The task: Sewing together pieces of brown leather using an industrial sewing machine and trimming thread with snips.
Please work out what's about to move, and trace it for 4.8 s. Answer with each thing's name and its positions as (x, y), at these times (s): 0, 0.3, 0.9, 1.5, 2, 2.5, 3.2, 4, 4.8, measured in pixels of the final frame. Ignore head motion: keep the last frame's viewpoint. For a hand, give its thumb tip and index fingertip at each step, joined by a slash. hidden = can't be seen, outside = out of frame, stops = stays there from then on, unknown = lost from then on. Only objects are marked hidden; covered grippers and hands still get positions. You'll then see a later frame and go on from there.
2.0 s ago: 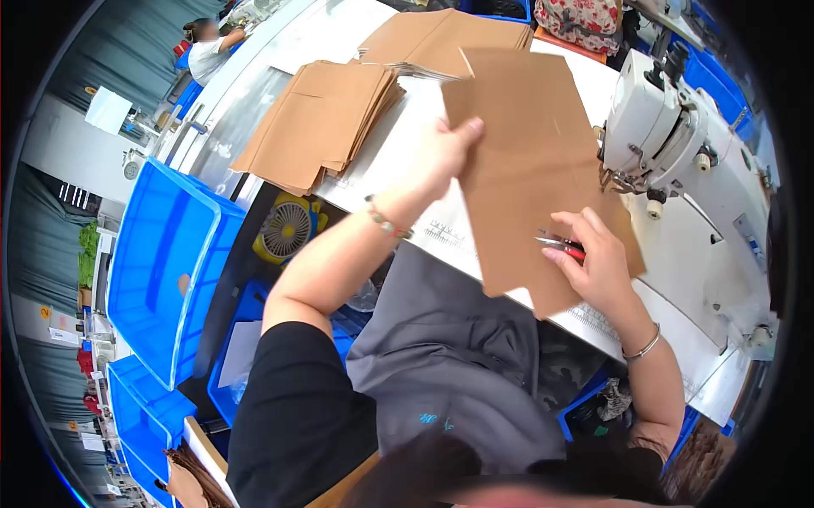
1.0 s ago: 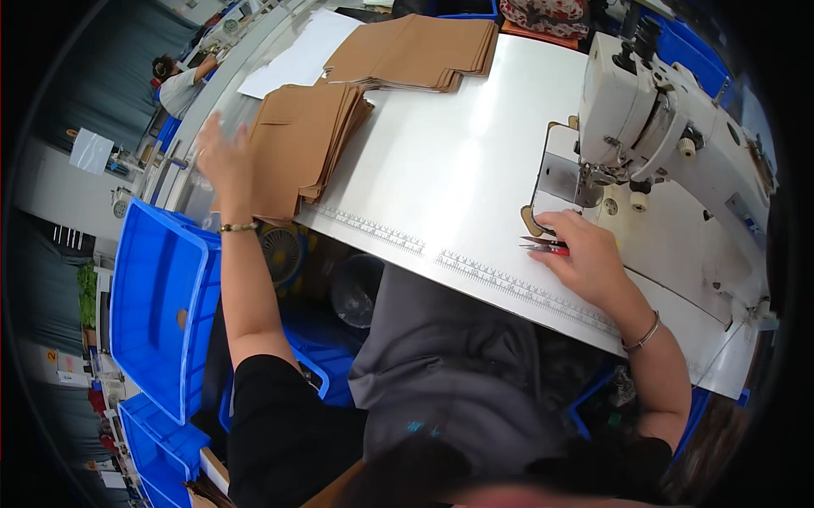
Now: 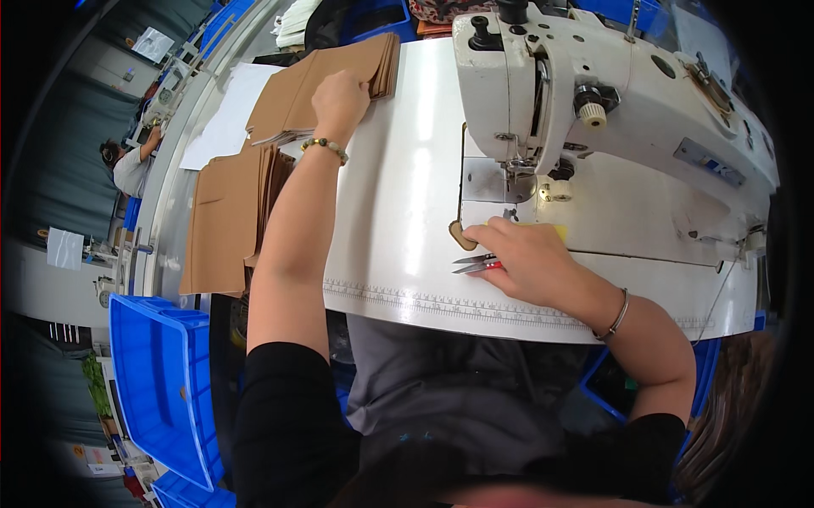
brown leather panel: (315, 86) (298, 47) (454, 184) (499, 196) (466, 186) (456, 188) (468, 185) (482, 181) (513, 194)
red-handled thread snips: (481, 264) (477, 268) (545, 273) hidden hidden hidden hidden hidden hidden
left hand: (362, 86)/(356, 90) (322, 69)/(321, 72) (456, 267)/(460, 231) (495, 276)/(501, 214) (510, 271)/(511, 211) (520, 269)/(515, 210) unknown
right hand: (477, 273)/(472, 240) (475, 274)/(464, 234) (553, 253)/(551, 245) (759, 238)/(758, 228) unknown

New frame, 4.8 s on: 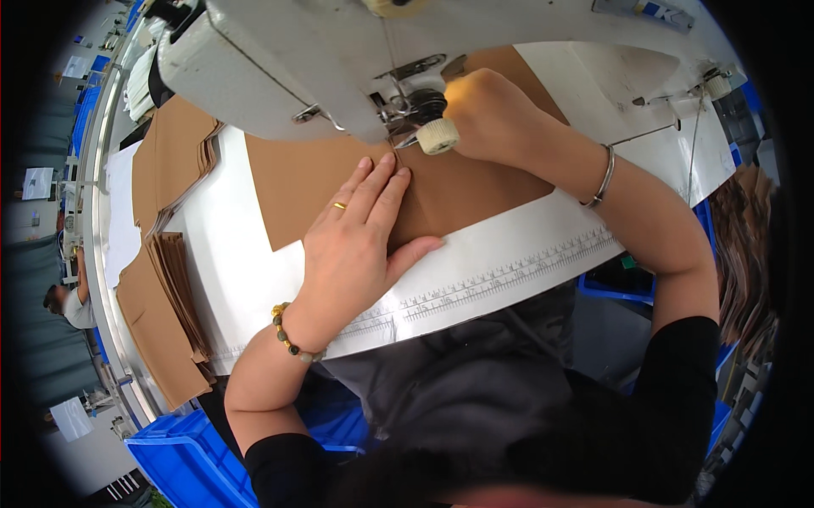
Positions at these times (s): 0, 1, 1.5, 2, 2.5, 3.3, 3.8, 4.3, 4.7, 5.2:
brown leather panel: (394, 159) (397, 159) (396, 160) (397, 160) (398, 155) (398, 153) (395, 149) (394, 143) (390, 140) (379, 149)
red-handled thread snips: hidden (433, 153) (422, 152) (439, 172) (452, 170) (448, 162) (449, 165) (450, 164) (471, 137) (493, 113)
left hand: (430, 241)/(399, 172) (431, 242)/(396, 173) (431, 242)/(397, 171) (432, 241)/(398, 173) (426, 231)/(402, 171) (426, 232)/(401, 170) (422, 226)/(400, 165) (420, 222)/(398, 161) (421, 219)/(396, 159) (416, 230)/(394, 172)
right hand: (432, 117)/(433, 115) (446, 131)/(457, 125) (433, 137)/(425, 127) (440, 140)/(425, 136) (450, 171)/(443, 144) (450, 163)/(444, 133) (453, 158)/(452, 138) (453, 163)/(457, 138) (441, 160)/(447, 145) (464, 164)/(460, 151)

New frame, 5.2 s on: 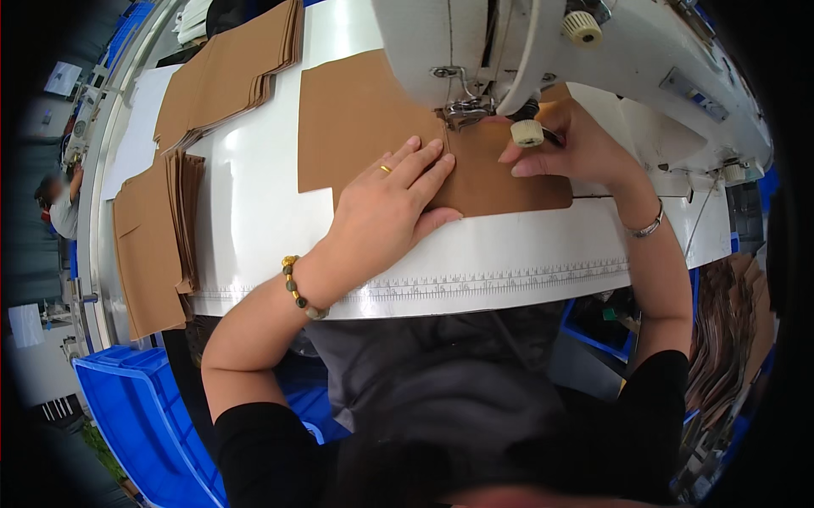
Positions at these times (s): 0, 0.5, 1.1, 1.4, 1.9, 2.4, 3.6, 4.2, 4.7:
brown leather panel: (439, 133) (392, 218) (395, 222) (395, 222) (395, 222) (395, 222) (399, 212) (127, 203) (158, 219)
red-handled thread snips: (549, 136) (493, 192) (461, 198) (448, 201) (422, 216) (429, 200) (440, 184) (443, 160) (446, 148)
left hand: (449, 216)/(446, 158) (401, 329)/(396, 270) (409, 197)/(396, 191) (382, 199)/(376, 187) (381, 201)/(378, 182) (326, 245)/(316, 228) (334, 309)/(353, 306) (66, 255)/(66, 240) (111, 261)/(110, 269)
right hand: (513, 170)/(511, 159) (492, 222)/(504, 188) (465, 210)/(468, 188) (452, 213)/(459, 191) (430, 224)/(439, 209) (433, 210)/(440, 194) (442, 190)/(450, 183) (459, 163)/(460, 159) (462, 146)/(464, 144)

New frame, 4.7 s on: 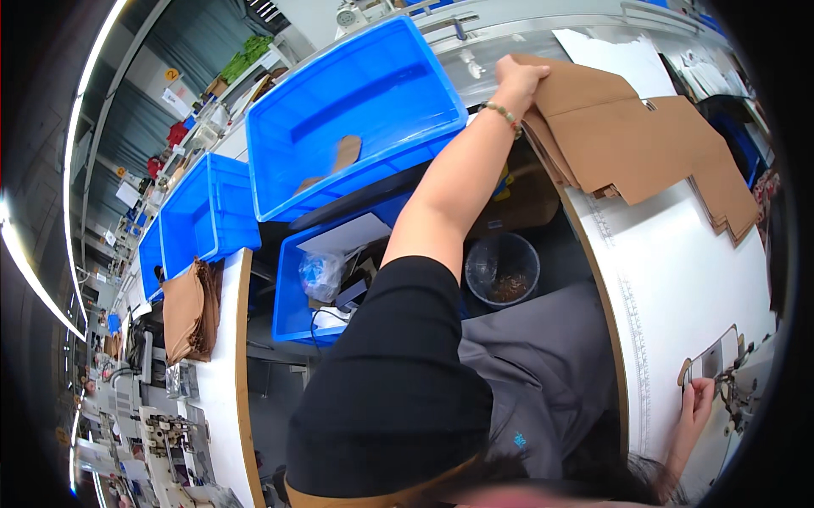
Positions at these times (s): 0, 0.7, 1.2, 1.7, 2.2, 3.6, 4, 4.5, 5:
brown leather panel: (604, 124) (583, 124) (578, 123) (591, 122) (620, 138) stops
brown leather panel: (715, 165) (715, 165) (715, 165) (715, 165) (715, 165) (714, 324) (681, 389) (696, 391) (705, 377)
red-handled thread snips: (688, 378) (681, 383) (680, 382) (680, 384) (670, 388) (652, 409) (658, 491) (672, 487) hidden
left hand: (548, 68)/(532, 63) (522, 70)/(489, 53) (510, 84)/(477, 86) (551, 99)/(508, 75) (722, 209)/(718, 197) (665, 381)/(674, 380) (647, 387)/(688, 366) (647, 414)/(694, 393) (655, 419)/(692, 395)
right hand: (690, 390)/(690, 391) (679, 391)/(682, 393) (677, 389)/(682, 391) (676, 388)/(682, 389) (660, 388)/(675, 385) (662, 412)/(673, 400) (663, 489)/(668, 477) (672, 495)/(686, 474) unknown

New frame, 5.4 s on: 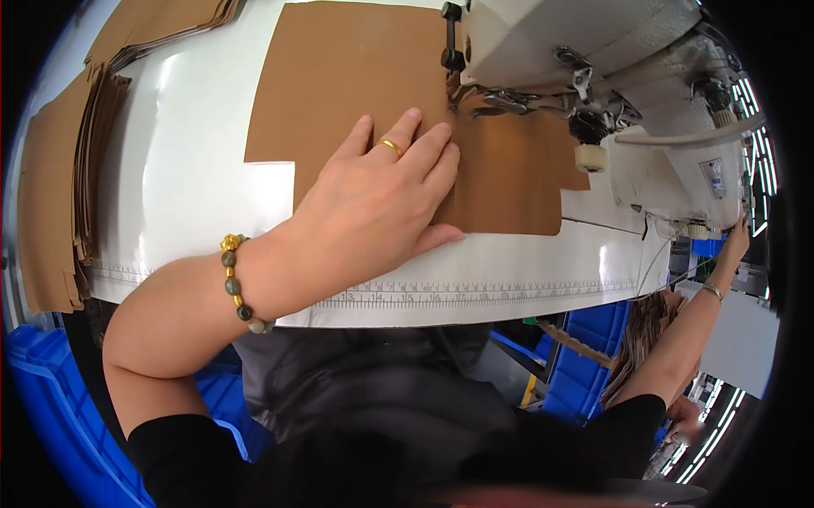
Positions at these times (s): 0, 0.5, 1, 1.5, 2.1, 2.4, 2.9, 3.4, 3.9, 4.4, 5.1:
brown leather panel: (426, 117) (411, 115) (403, 113) (404, 113) (405, 112) (422, 110) (437, 127) stops
red-handled thread snips: hidden hidden hidden hidden hidden hidden (486, 148) (471, 182) (476, 169) stops
left hand: (440, 225)/(447, 148) (452, 222)/(447, 149) (461, 218)/(447, 156) (460, 217)/(444, 165) (457, 217)/(442, 160) (438, 224)/(443, 152) (430, 225)/(438, 145) (419, 226)/(429, 142) (422, 226)/(432, 142) unknown
right hand: (737, 209)/(737, 209) (733, 217)/(727, 222) (732, 221)/(720, 224) (734, 222)/(722, 225) (727, 222)/(718, 219) (717, 238)/(711, 228) (495, 147)/(494, 134) (473, 162)/(479, 145) (475, 165)/(484, 140) (474, 161)/(483, 134) (479, 160)/(486, 136)

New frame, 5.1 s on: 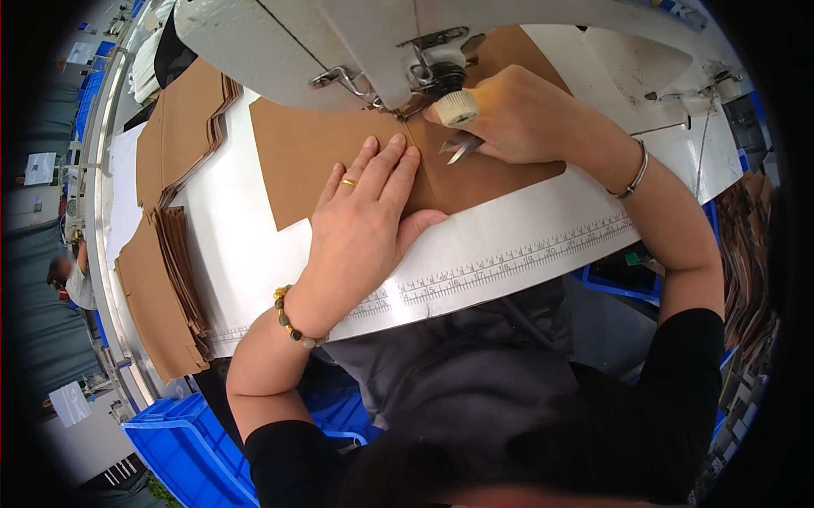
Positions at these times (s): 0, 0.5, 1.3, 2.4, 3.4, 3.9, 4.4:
brown leather panel: (407, 133) (408, 127) (405, 124) (364, 251) (359, 268) stops
red-handled thread snips: (464, 145) (464, 149) (477, 127) (407, 186) (399, 223) (392, 235) (386, 252)
left hand: (437, 218)/(409, 148) (434, 208)/(408, 143) (430, 198)/(405, 136) (389, 327)/(361, 282) (353, 240)/(342, 236) (347, 243)/(338, 238) (350, 246)/(341, 234)
right hand: (467, 139)/(454, 117) (464, 139)/(466, 124) (455, 144)/(459, 123) (419, 197)/(418, 168) (405, 230)/(409, 212) (398, 242)/(403, 227) (398, 252)/(394, 242)

